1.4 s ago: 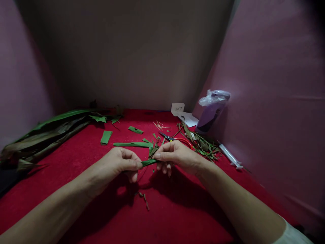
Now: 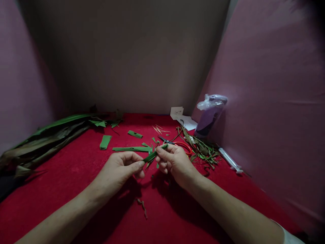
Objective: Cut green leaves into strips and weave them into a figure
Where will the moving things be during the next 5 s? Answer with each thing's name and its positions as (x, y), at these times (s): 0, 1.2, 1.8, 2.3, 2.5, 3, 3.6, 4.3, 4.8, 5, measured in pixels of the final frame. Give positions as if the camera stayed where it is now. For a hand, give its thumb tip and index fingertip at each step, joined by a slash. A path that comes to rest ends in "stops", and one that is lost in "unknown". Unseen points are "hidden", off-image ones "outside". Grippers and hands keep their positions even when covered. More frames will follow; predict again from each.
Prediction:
folded green leaf strip: (150, 157) (151, 158) (150, 160) (147, 162) (147, 163) (147, 172) (147, 176) (145, 178) (143, 178) (145, 161)
left hand: (148, 161)/(143, 168) (151, 162)/(149, 168) (150, 161)/(149, 170) (147, 162)/(146, 173) (149, 163)/(150, 170) (150, 166)/(146, 174) (154, 173)/(155, 162) (155, 173)/(155, 161) (151, 165)/(155, 158) (147, 165)/(153, 156)
right hand: (156, 147)/(158, 154) (151, 156)/(156, 165) (150, 156)/(157, 165) (150, 163)/(146, 167) (153, 163)/(147, 166) (151, 165)/(147, 164) (150, 163)/(147, 158) (148, 169)/(145, 162) (150, 167)/(145, 159) (156, 161)/(149, 152)

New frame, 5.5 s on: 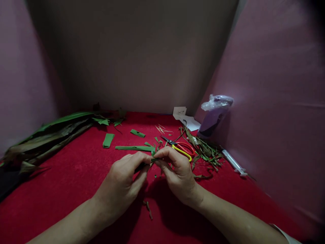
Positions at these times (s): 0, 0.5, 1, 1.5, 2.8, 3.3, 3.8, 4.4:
folded green leaf strip: (149, 161) (149, 161) (150, 161) (151, 161) (143, 169) (141, 165) (146, 167) (151, 176)
scissors with yellow and red handles: (178, 147) (178, 147) (178, 147) (178, 147) (172, 144) (177, 139) (169, 159) (171, 163)
left hand: (147, 168)/(153, 164) (148, 166)/(154, 160) (150, 164)/(154, 164) (150, 165)/(154, 167) (150, 161)/(147, 162) (145, 157)/(142, 156) (150, 160)/(146, 162) (157, 167)/(153, 170)
right hand: (158, 160)/(154, 159) (157, 160)/(155, 161) (156, 161)/(154, 159) (154, 161)/(156, 161) (170, 147)/(169, 150) (179, 144)/(175, 137) (152, 163)/(159, 150) (154, 164)/(160, 153)

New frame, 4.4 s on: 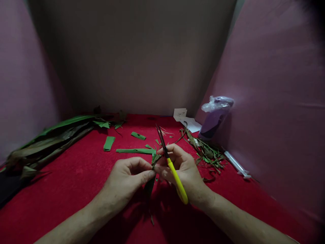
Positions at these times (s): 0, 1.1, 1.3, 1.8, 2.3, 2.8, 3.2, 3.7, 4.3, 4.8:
folded green leaf strip: (151, 180) (143, 169) (144, 169) (144, 169) (145, 170) (145, 170) (145, 171) (147, 172) (152, 174) (155, 162)
scissors with yellow and red handles: (172, 166) (161, 182) (161, 181) (161, 182) (161, 182) (161, 182) (161, 183) (180, 144) (188, 148) (188, 148)
left hand: (157, 171)/(154, 174) (144, 155)/(141, 154) (144, 156)/(141, 156) (144, 157)/(142, 156) (145, 156)/(142, 157) (146, 157)/(143, 156) (146, 158)/(143, 155) (147, 157)/(147, 158) (150, 159)/(152, 160) (150, 163)/(147, 164)
right hand: (154, 168)/(161, 156) (141, 195)/(156, 173) (140, 198)/(156, 173) (141, 195)/(154, 173) (142, 190)/(154, 175) (142, 191)/(153, 177) (147, 185)/(152, 179) (180, 148)/(177, 147) (157, 165)/(153, 167) (159, 165)/(155, 156)

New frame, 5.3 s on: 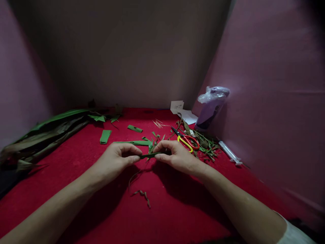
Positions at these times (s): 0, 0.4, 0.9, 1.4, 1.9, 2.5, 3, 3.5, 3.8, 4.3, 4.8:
folded green leaf strip: (148, 156) (147, 161) (146, 159) (145, 160) (146, 157) (145, 157) (142, 153) (142, 149) (142, 149) (141, 151) (142, 155)
left hand: (142, 157)/(144, 155) (140, 160)/(143, 159) (140, 160)/(144, 160) (141, 160)/(144, 161) (141, 157)/(143, 156) (140, 156)/(141, 157) (135, 153)/(136, 150) (133, 150)/(139, 147) (132, 149)/(140, 149) (127, 152)/(135, 153) (128, 157)/(135, 159)
right hand: (156, 157)/(154, 156) (156, 160)/(154, 158) (158, 159)/(152, 159) (156, 159)/(153, 160) (156, 157)/(152, 157) (157, 157)/(152, 155) (158, 153)/(152, 152) (159, 148)/(154, 148) (159, 148)/(152, 148) (158, 150)/(151, 148) (156, 152)/(151, 149)

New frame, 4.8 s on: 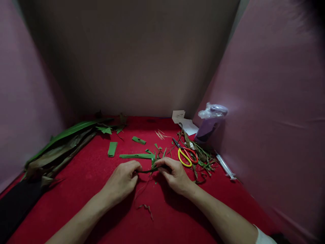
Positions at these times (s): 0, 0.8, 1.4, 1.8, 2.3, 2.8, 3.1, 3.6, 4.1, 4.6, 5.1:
folded green leaf strip: (147, 171) (149, 172) (151, 171) (153, 166) (155, 168) (156, 168) (156, 168) (158, 170) (156, 168) (155, 168) (155, 166)
left hand: (135, 173)/(141, 175) (139, 172)/(143, 177) (144, 173)/(147, 179) (143, 170)/(145, 176) (142, 169)/(148, 171) (142, 170)/(148, 169) (142, 170)/(149, 169) (147, 173)/(152, 173) stops
right hand: (160, 169)/(155, 166) (160, 171)/(153, 169) (159, 172)/(154, 168) (155, 172)/(156, 159) (159, 168)/(157, 167) (160, 167)/(159, 167) (161, 167)/(160, 164) (156, 174)/(155, 168) (158, 171)/(158, 165) (159, 168)/(160, 166) (160, 164)/(160, 164)

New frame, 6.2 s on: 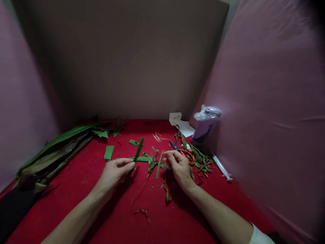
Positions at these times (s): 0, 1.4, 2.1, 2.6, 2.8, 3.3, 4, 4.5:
folded green leaf strip: (137, 155) (142, 153) (147, 155) (145, 152) (146, 153) (148, 157) (151, 161) (152, 161)
thin leaf strand with stringy tail: (149, 174) (149, 175) (147, 175) (138, 175) (139, 175) (141, 178) (143, 179) (144, 181)
left hand: (137, 163)/(135, 164) (142, 160)/(141, 161) (147, 163)/(146, 163) (143, 161)/(143, 161) (143, 162)/(143, 161) (145, 165)/(146, 165) (148, 168)/(148, 171) (149, 170)/(149, 172)
right hand: (167, 152)/(164, 155) (153, 163)/(156, 163) (154, 167)/(157, 166) (163, 156)/(160, 156) (166, 152)/(163, 151) (147, 165)/(147, 163) (149, 169)/(150, 159) (149, 168)/(150, 163)

